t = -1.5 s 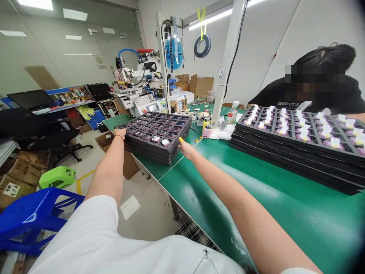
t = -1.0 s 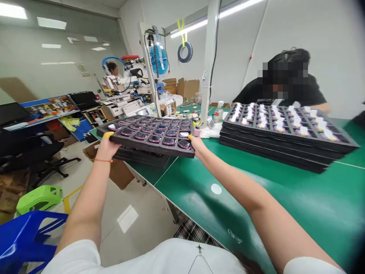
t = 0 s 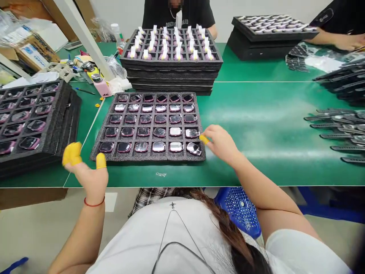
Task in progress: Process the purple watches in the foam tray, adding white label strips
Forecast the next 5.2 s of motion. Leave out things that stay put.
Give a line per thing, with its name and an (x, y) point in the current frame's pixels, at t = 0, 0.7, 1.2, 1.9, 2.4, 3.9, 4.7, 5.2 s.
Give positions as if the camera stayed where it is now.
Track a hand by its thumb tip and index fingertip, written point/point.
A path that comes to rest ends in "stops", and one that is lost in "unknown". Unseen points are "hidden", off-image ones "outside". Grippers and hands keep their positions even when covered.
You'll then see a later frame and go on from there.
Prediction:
purple watch: (194, 149) (182, 148) (178, 149) (176, 149) (178, 149) (179, 153) stops
left hand: (107, 152)/(84, 139) (186, 152)/(188, 142) (177, 151)/(177, 138) (174, 146)/(175, 147) (177, 147)/(175, 148) (175, 143)/(178, 148) (179, 156)/(178, 139) (180, 157)/(178, 141)
right hand: (202, 140)/(199, 140) (191, 145)/(185, 149) (178, 148)/(177, 147) (177, 148)/(175, 149) (177, 147)/(178, 147) (185, 138)/(189, 141) (180, 147)/(182, 151) (180, 148)/(181, 151)

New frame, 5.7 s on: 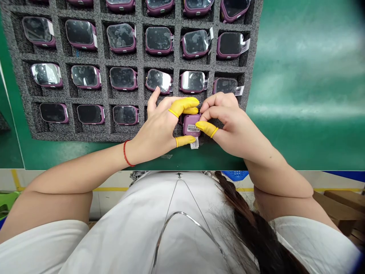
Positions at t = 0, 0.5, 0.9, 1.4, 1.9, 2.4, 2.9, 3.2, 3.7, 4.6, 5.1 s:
purple watch: (192, 126) (193, 125) (190, 125) (200, 130) (222, 125) (226, 117) stops
purple watch: (226, 86) (226, 86) (226, 86) (226, 86) (225, 84) (189, 129) (190, 138) (189, 142) (193, 140) (192, 140) (189, 138)
left hand: (197, 138)/(197, 109) (197, 137)/(199, 107) (185, 142)/(197, 108) (213, 137)/(214, 128) (220, 122)/(228, 108) (193, 133)/(197, 104) (188, 132)/(192, 127) (185, 133)/(185, 134) (189, 135)/(188, 135) (190, 136)/(188, 136) (189, 148)/(183, 151)
right hand: (200, 122)/(202, 130) (201, 120)/(202, 116) (194, 110)/(201, 116) (282, 60)/(269, 76) (230, 89)/(222, 85) (210, 127)/(196, 126) (190, 129)/(190, 134) (189, 151)/(190, 147) (199, 139)/(192, 140) (201, 145)/(193, 148) (224, 129)/(230, 134)

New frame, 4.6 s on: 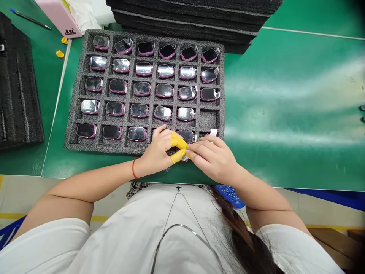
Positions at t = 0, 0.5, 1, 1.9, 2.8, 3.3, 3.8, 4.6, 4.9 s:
purple watch: (185, 152) (183, 151) (183, 150) (183, 151) (184, 151) (183, 154) (184, 154) (210, 118) (206, 118)
left hand: (184, 150)/(183, 150) (183, 158)/(179, 161) (187, 166)/(185, 140) (189, 160)/(187, 140) (188, 161)/(187, 140) (182, 164)/(188, 139) (184, 162)/(187, 146) (210, 120)/(213, 111) (207, 117)/(208, 100)
right hand: (191, 155)/(186, 159) (204, 143)/(210, 147) (188, 147)/(190, 151) (187, 148)/(190, 154) (190, 146)/(192, 151) (180, 143)/(187, 147) (223, 116)/(222, 123) (228, 114)/(223, 115) (221, 97)/(213, 96)

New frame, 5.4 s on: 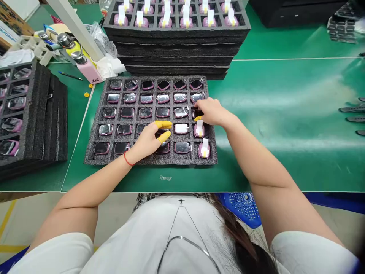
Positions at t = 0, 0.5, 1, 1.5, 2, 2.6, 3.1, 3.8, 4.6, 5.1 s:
purple watch: (198, 113) (166, 154) (167, 154) (169, 154) (170, 154) (170, 156) (171, 155) (166, 155) stops
left hand: (169, 133)/(171, 125) (166, 152)/(167, 142) (173, 162)/(163, 135) (170, 158)/(170, 159) (170, 158)/(169, 160) (170, 159)/(171, 159) (171, 158)/(172, 160) (171, 161)/(167, 148) (170, 156)/(167, 154) (171, 160)/(172, 151)
right hand: (201, 116)/(196, 111) (172, 158)/(170, 162) (165, 155)/(169, 152) (173, 161)/(171, 162) (172, 159)/(168, 160) (174, 158)/(171, 160) (174, 159)/(172, 161) (173, 152)/(176, 155) (174, 152)/(176, 155) (176, 148)/(181, 151)

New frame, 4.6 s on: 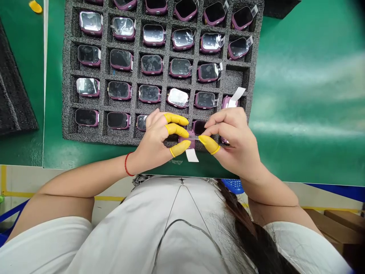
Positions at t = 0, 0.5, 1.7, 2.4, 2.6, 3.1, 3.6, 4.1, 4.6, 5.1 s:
purple watch: (188, 140) (186, 141) (186, 141) (186, 142) (186, 141) (187, 143) (232, 79) (234, 82) (234, 77) (235, 79)
purple watch: (209, 72) (209, 72) (209, 72) (209, 72) (209, 72) (209, 72) (212, 70) (203, 69) (184, 135) (183, 137)
left hand: (190, 141)/(185, 137) (194, 148)/(192, 132) (190, 151)/(190, 131) (192, 151)/(190, 131) (193, 151)/(190, 130) (193, 156)/(191, 135) (207, 80)/(210, 70) (200, 74)/(209, 56) (184, 137)/(184, 125) (185, 137)/(184, 128)
right hand: (199, 137)/(201, 142) (202, 131)/(207, 136) (194, 140)/(195, 145) (194, 139)/(194, 145) (194, 140)/(194, 146) (178, 149)/(188, 141) (238, 72)/(234, 72) (230, 93)/(232, 76) (240, 62)/(246, 53) (189, 132)/(190, 138)

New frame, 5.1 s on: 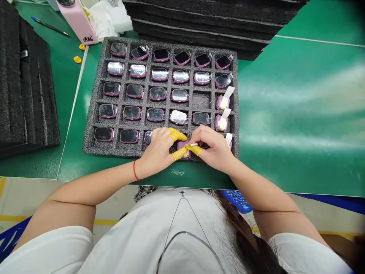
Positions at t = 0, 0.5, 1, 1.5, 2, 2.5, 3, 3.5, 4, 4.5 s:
left hand: (186, 149)/(185, 141) (186, 150)/(184, 150) (186, 149)/(185, 150) (190, 158)/(181, 161) (191, 162)/(188, 136) (190, 158)/(189, 133) (191, 159)/(190, 134) (192, 158)/(191, 134) (190, 160)/(191, 133) (187, 159)/(188, 142)
right hand: (188, 144)/(190, 149) (188, 154)/(186, 153) (192, 150)/(190, 154) (202, 141)/(207, 144) (201, 136)/(205, 142) (191, 148)/(193, 152) (192, 148)/(193, 153) (192, 149)/(193, 153) (188, 148)/(190, 143) (191, 137)/(194, 143)

